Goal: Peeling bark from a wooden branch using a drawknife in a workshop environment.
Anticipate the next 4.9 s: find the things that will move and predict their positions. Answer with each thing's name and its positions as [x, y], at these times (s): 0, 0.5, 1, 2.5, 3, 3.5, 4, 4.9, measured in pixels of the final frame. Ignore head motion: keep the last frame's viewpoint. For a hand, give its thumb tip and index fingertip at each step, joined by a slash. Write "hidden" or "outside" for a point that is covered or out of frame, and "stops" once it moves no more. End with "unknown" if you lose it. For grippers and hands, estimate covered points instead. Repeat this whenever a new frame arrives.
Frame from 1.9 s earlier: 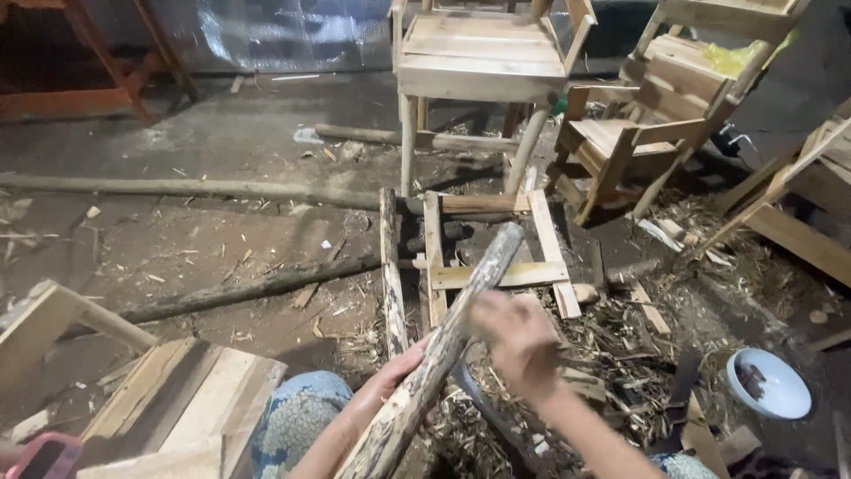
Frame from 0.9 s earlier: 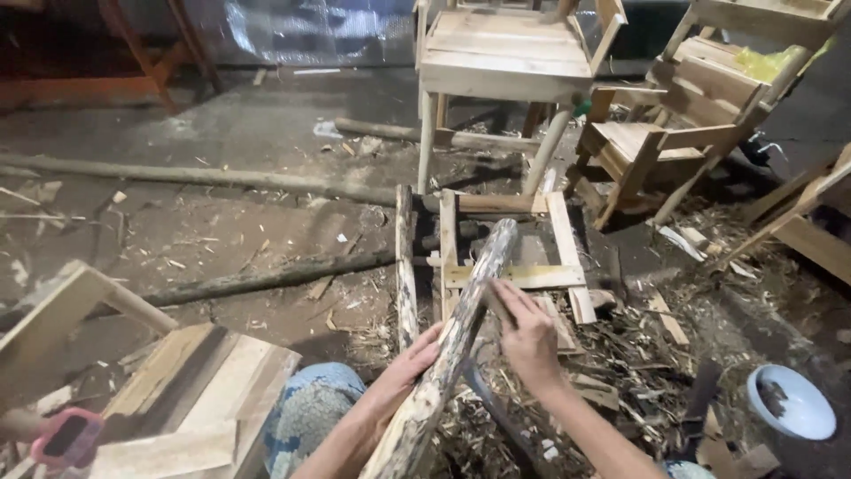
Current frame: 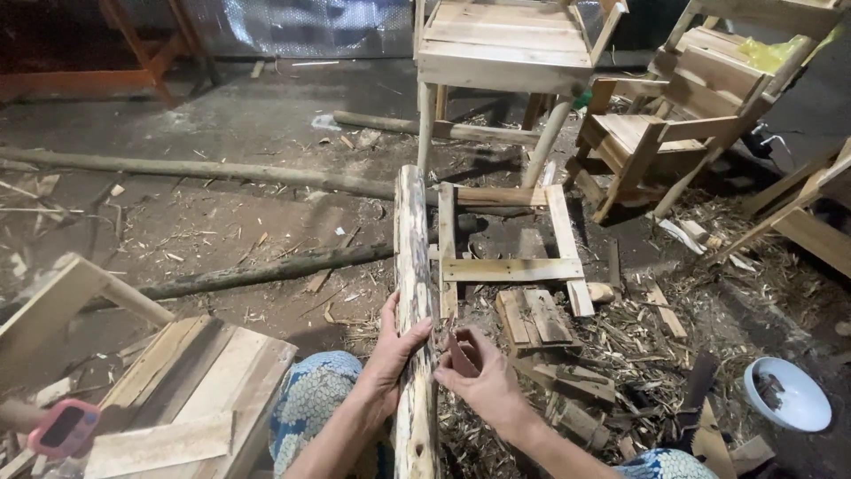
short partly peeled branch: [415, 333] [415, 336] [462, 346] [468, 364] [464, 373] [468, 370] [462, 378] [446, 384]
reddish-brown sandpaper piece: [459, 355] [489, 317] [523, 276] [576, 278] [500, 319] [535, 274] [504, 299] [485, 331]
left hand: [434, 322]/[397, 288] [419, 313]/[406, 289] [453, 399]/[459, 334] [446, 425]/[461, 386] [441, 444]/[455, 365] [432, 440]/[457, 372] [434, 444]/[460, 370] [446, 426]/[450, 359]
right hand: [435, 377]/[442, 343] [468, 333]/[486, 301] [514, 276]/[511, 257] [562, 272]/[573, 252] [517, 309]/[504, 301] [551, 288]/[531, 274] [529, 303]/[517, 290] [497, 331]/[479, 319]

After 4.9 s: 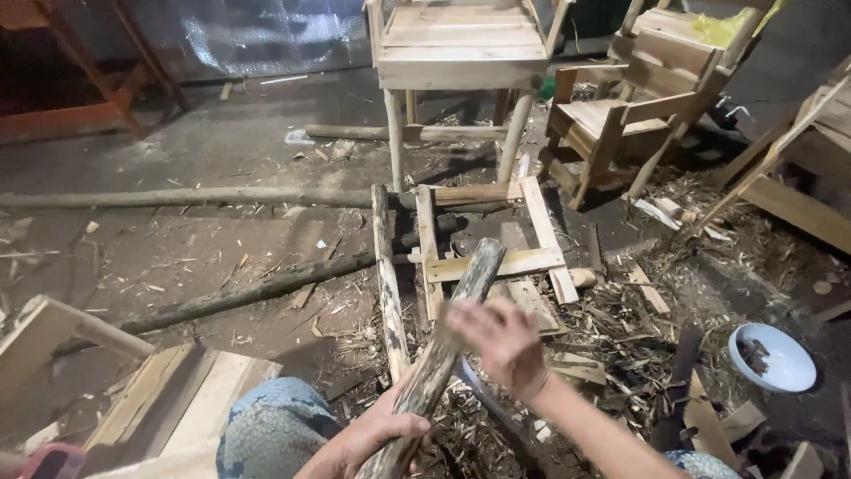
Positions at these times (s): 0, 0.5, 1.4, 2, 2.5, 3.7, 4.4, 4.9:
reddish-brown sandpaper piece: [459, 326] [503, 265] [459, 314] [519, 269] [470, 313] [463, 316] [457, 319] [456, 299]
left hand: [426, 425]/[430, 358] [416, 429]/[440, 374] [433, 437]/[437, 376] [420, 431]/[441, 380] [407, 388]/[434, 369] [401, 389]/[435, 376] [409, 395]/[444, 395] [410, 395]/[447, 393]
right hand: [470, 324]/[452, 315] [503, 278]/[496, 257] [472, 318]/[462, 301] [542, 289]/[524, 260] [491, 320]/[468, 302] [484, 322]/[467, 299] [477, 318]/[459, 298] [476, 301]/[458, 286]

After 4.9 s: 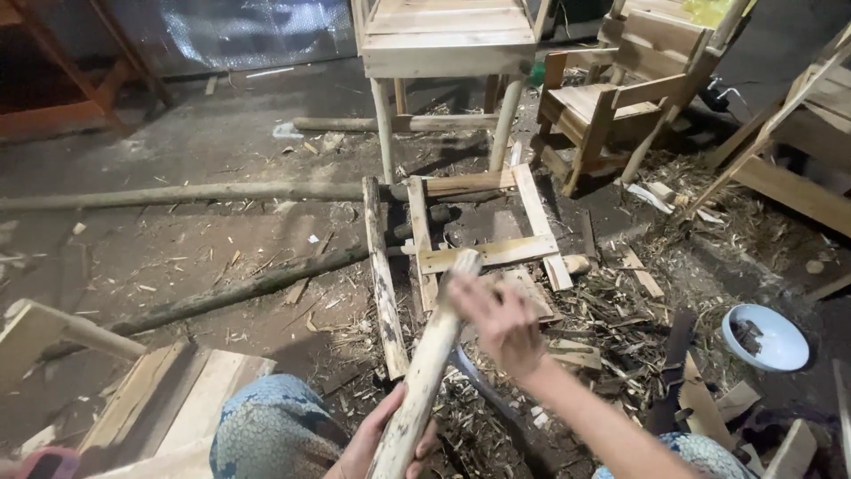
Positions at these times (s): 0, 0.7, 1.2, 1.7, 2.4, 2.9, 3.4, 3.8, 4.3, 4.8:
short partly peeled branch: [422, 382] [420, 381] [428, 386] [437, 388] [428, 393] [435, 387] [439, 383] [440, 388] [422, 395] [423, 399]
reddish-brown sandpaper piece: [451, 293] [444, 315] [464, 278] [473, 271] [446, 311] [482, 273] [493, 268] [493, 273] [506, 284] [553, 320]
left hand: [405, 389]/[442, 387] [405, 388]/[441, 376] [410, 394]/[447, 391] [425, 412]/[450, 395] [427, 433]/[438, 378] [419, 429]/[450, 391] [413, 429]/[450, 409] [420, 422]/[446, 389] [410, 407]/[433, 372] [416, 420]/[424, 384]
right hand: [470, 294]/[452, 279] [472, 312]/[453, 292] [484, 291]/[469, 268] [499, 288]/[481, 260] [469, 313]/[451, 297] [499, 286]/[486, 256] [513, 284]/[501, 256] [508, 294]/[500, 258] [526, 302]/[513, 269] [554, 327]/[560, 320]

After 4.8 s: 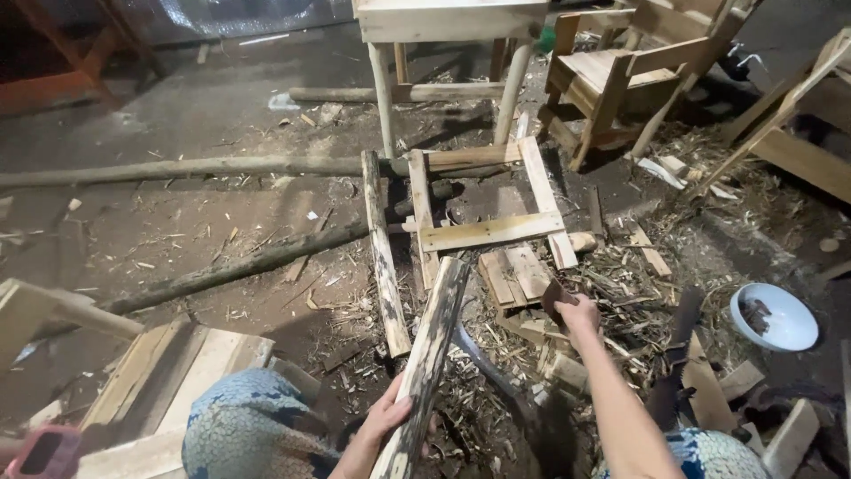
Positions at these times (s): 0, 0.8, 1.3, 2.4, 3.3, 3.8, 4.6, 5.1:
short partly peeled branch: [420, 379] [407, 366] [405, 369] [430, 379] [421, 399] [421, 401] [420, 408] [427, 410]
reddish-brown sandpaper piece: [556, 299] [531, 290] stops
long-handled curved sickle knife: [507, 392] [493, 364] [501, 369] [523, 399] [514, 384] [512, 422] [522, 450] [546, 410]
left hand: [413, 400]/[422, 363] [395, 384]/[412, 357] [395, 391]/[411, 360] [434, 422]/[426, 362] [424, 452]/[417, 384] [419, 463]/[414, 387] [433, 460]/[417, 386] [437, 465]/[419, 391]
right hand: [556, 307]/[563, 300] [490, 359]/[493, 362] [487, 361]/[493, 364] [504, 340]/[506, 351] [502, 354]/[499, 350] [493, 359]/[496, 358] [496, 376]/[493, 382] [501, 351]/[498, 350]

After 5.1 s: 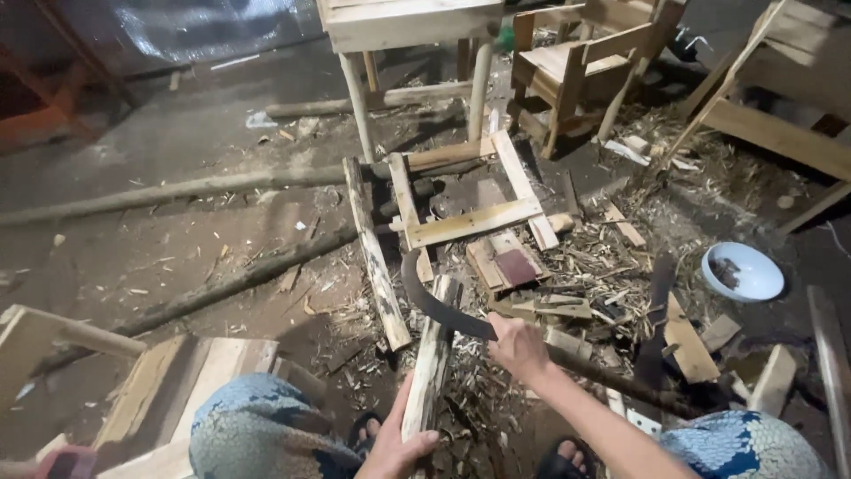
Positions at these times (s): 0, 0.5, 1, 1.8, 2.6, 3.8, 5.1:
long-handled curved sickle knife: [516, 341] [509, 360] [521, 334] [516, 364] [523, 329] [520, 356] [510, 387]
left hand: [438, 437]/[415, 375] [432, 438]/[411, 373] [435, 448]/[422, 380] [440, 451]/[418, 383] [434, 466]/[417, 397] [405, 409]/[410, 388] [404, 404]/[417, 378]
right hand: [489, 332]/[486, 331] [488, 349]/[479, 340] [498, 331]/[498, 330] [492, 344]/[493, 348] [496, 317]/[495, 321] [490, 338]/[492, 344] [486, 366]/[484, 369]

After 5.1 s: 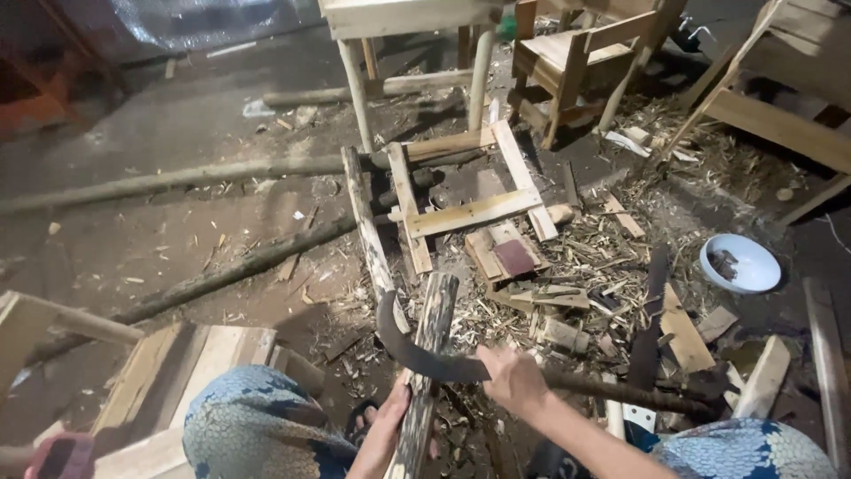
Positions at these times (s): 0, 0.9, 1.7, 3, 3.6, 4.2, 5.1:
short partly peeled branch: [420, 391] [408, 397] [411, 397] [414, 395] [418, 410] [432, 406] [355, 355]
long-handled curved sickle knife: [512, 374] [524, 339] [513, 369] [511, 362] [519, 319] [528, 304] [500, 324]
left hand: [406, 391]/[418, 365] [391, 398]/[419, 378] [396, 390]/[411, 365] [391, 397]/[408, 371] [386, 404]/[403, 375] [414, 422]/[426, 406] [344, 339]/[378, 343]
right hand: [488, 353]/[485, 356] [496, 329]/[496, 323] [490, 344]/[488, 352] [478, 344]/[485, 351] [503, 316]/[494, 306] [504, 296]/[500, 292] [481, 322]/[475, 317]

